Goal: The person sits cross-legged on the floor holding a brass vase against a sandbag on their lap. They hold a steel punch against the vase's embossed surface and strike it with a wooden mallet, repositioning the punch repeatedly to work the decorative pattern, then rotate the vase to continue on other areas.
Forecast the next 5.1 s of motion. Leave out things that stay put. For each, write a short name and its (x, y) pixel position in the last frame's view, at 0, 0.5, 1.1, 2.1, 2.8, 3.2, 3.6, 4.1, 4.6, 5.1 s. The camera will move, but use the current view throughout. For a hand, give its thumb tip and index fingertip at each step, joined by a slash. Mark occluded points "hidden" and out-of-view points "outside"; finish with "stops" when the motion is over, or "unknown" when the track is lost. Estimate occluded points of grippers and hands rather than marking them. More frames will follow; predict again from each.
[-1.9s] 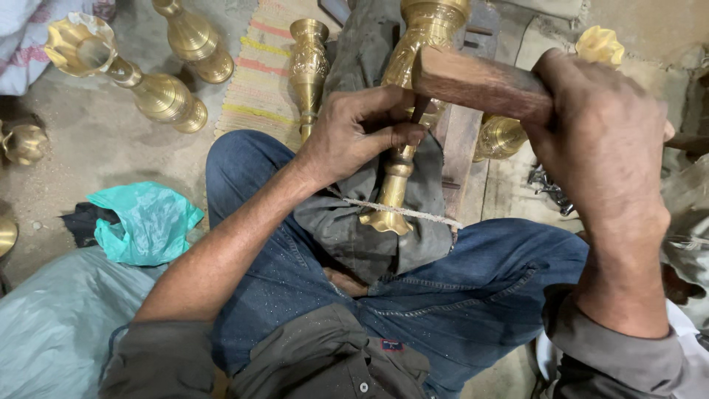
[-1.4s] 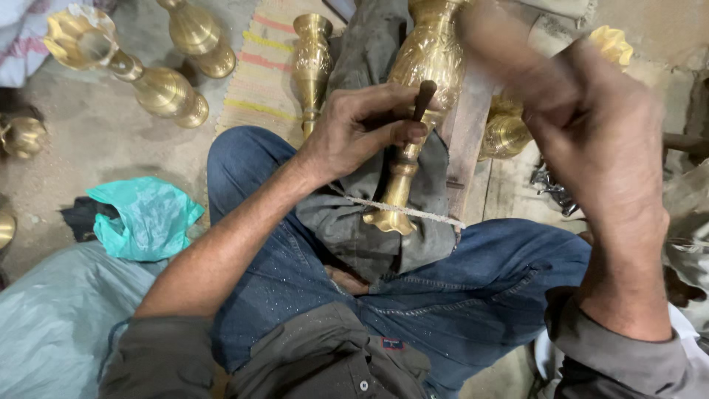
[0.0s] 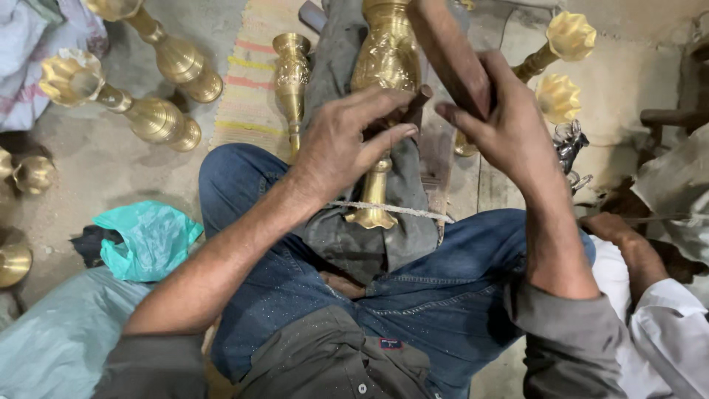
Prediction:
wooden mallet: (460, 64) (505, 64) (499, 52) (465, 61) (452, 23) (449, 49) (451, 61) (499, 56) (493, 71) (507, 47)
steel punch: (415, 106) (409, 97) (396, 93) (375, 94) (367, 93) (361, 98) (361, 106) (388, 80) (403, 83) (392, 72)
left hand: (412, 138)/(411, 102) (403, 127)/(403, 93) (392, 121)/(395, 87) (380, 115)/(379, 88) (375, 125)/(375, 95) (370, 130)/(370, 98) (369, 134)/(366, 109) (391, 110)/(392, 75) (393, 109)/(402, 70) (387, 104)/(394, 60)
right hand: (444, 114)/(471, 66) (494, 105)/(520, 73) (493, 107)/(514, 74) (491, 66)/(507, 52) (478, 48)/(491, 27) (480, 60)/(492, 29) (480, 55)/(499, 41) (490, 97)/(519, 83) (496, 97)/(527, 71) (516, 92)/(537, 69)

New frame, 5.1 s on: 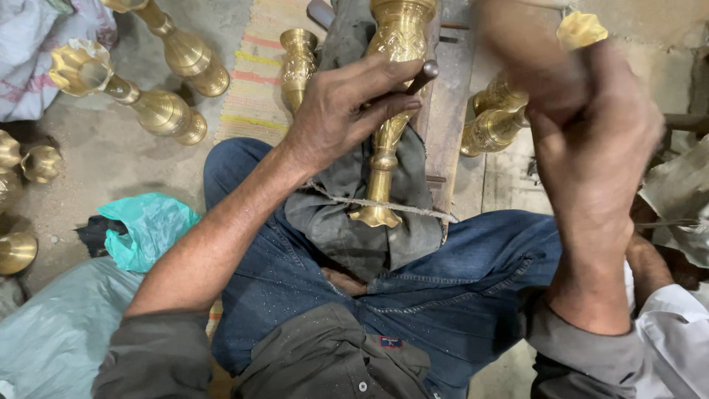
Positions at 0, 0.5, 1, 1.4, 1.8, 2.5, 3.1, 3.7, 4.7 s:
wooden mallet: (537, 61) (534, 53) (504, 65) (504, 39) (484, 37) (465, 56) (460, 57) (435, 34) (459, 45)
steel punch: (419, 82) (412, 83) (394, 89) (394, 81) (386, 83) (371, 100) (366, 104) (357, 98) (310, 78)
large embossed brass vase: (392, 94) (392, 94) (392, 94) (392, 94) (392, 94) (392, 94) (392, 94) (392, 94) (395, 121)
left hand: (411, 112)/(422, 70) (407, 114)/(417, 76) (405, 108)/(407, 76) (398, 108)/(398, 80) (393, 110)/(392, 80) (388, 114)/(382, 94) (380, 119)/(377, 98) (375, 120)/(373, 100) (326, 90)/(319, 67)
right hand: (544, 106)/(568, 85) (551, 102)/(573, 79) (570, 86)/(573, 72) (553, 74)/(568, 47) (543, 74)/(556, 35) (545, 66)/(541, 43) (537, 84)/(529, 49) (507, 97)/(515, 48) (428, 129)/(453, 2)

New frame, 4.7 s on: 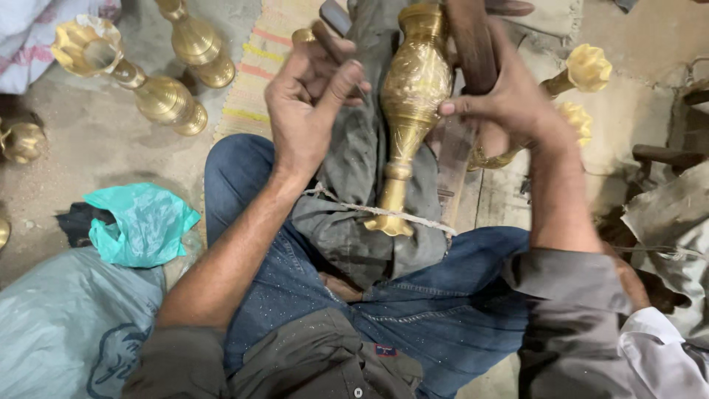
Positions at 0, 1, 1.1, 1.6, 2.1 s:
wooden mallet: (473, 44) (567, 69) (556, 65) (486, 71) (479, 67)
steel punch: (338, 58) (440, 95) (438, 95) (420, 90) (415, 85)
large embossed brass vase: (412, 106) (377, 87) stops
left hand: (353, 71)/(346, 49) (431, 118)/(446, 84) (427, 117)/(442, 82) (417, 112)/(429, 79) (411, 107)/(427, 72)
right hand: (438, 119)/(471, 4) (541, 75)/(574, 49) (522, 73)/(555, 62) (522, 98)/(533, 72) (516, 87)/(533, 48)

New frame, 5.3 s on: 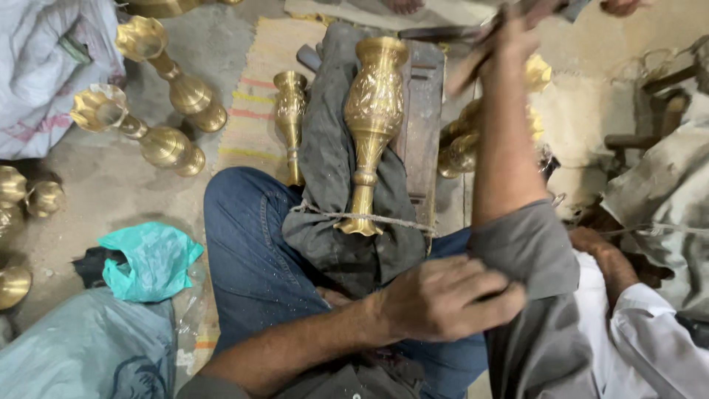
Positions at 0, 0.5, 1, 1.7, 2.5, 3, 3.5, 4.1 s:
wooden mallet: hidden hidden (425, 199) (413, 185) (419, 156) (427, 138) (416, 122) (421, 123)
steel punch: hidden hidden (410, 207) (334, 179) (300, 163) (343, 161) (341, 160) (356, 161)
gray rope loop: (363, 216) (363, 216) (381, 222) (372, 197) (360, 165) (366, 162) (379, 153) (379, 153)
left hand: (508, 299)/(519, 290) (462, 330)/(459, 324) (386, 235)/(378, 191) (338, 196)/(337, 190) (317, 184)/(312, 166) (356, 180)/(347, 157) (356, 174)/(347, 153) (362, 176)/(349, 153)

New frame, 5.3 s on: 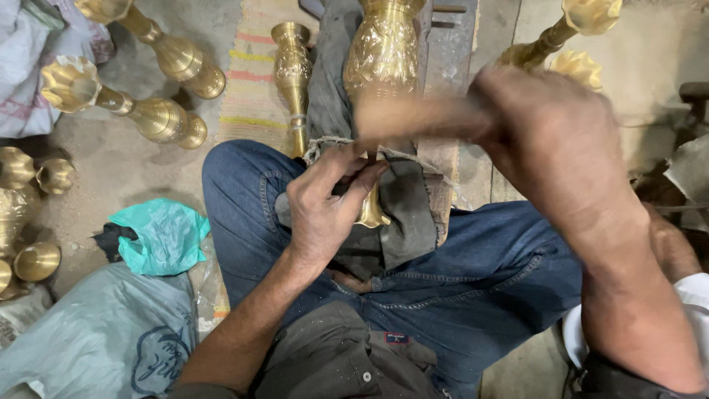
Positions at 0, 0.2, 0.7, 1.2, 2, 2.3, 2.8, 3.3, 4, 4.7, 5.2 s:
wooden mallet: (445, 117) (446, 119) (450, 115) (455, 89) (444, 118) (453, 95) (451, 88) (440, 109) (443, 121) (442, 119) (441, 109)
right hand: (476, 127)/(493, 99) (472, 122)/(487, 96) (479, 114)/(492, 93) (466, 119)/(487, 82) (475, 113)/(487, 85) (471, 117)/(490, 85) (454, 115)/(481, 87) (467, 120)/(477, 91) (474, 127)/(481, 92) (466, 117)/(482, 94) (463, 114)/(476, 85)

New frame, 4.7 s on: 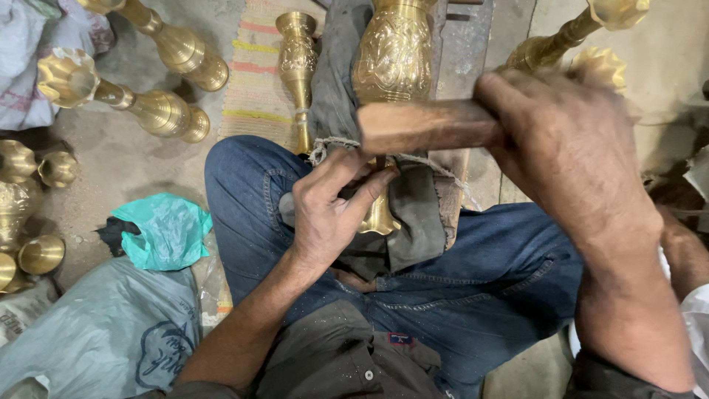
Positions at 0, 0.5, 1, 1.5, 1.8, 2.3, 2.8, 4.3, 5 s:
wooden mallet: (452, 125) (452, 113) (473, 69) (445, 103) (438, 94) (443, 14) (462, 25) (455, 92) (464, 90)
steel punch: (380, 162) (382, 154) (385, 146) (384, 145) (384, 140) (332, 139) (377, 145) (376, 144) (372, 141)
left hand: (388, 177)/(374, 153) (389, 176)/(380, 150) (390, 173)/(380, 145) (391, 168)/(379, 144) (387, 167)/(384, 138) (352, 164)/(345, 130) (387, 167)/(372, 133) (386, 171)/(370, 138) (380, 169)/(364, 137)
right hand: (479, 123)/(499, 99) (476, 119)/(491, 88) (474, 124)/(498, 93) (466, 114)/(484, 85) (453, 111)/(467, 71) (411, 97)/outside (434, 87)/outside (474, 119)/(491, 88) (485, 114)/(505, 79)

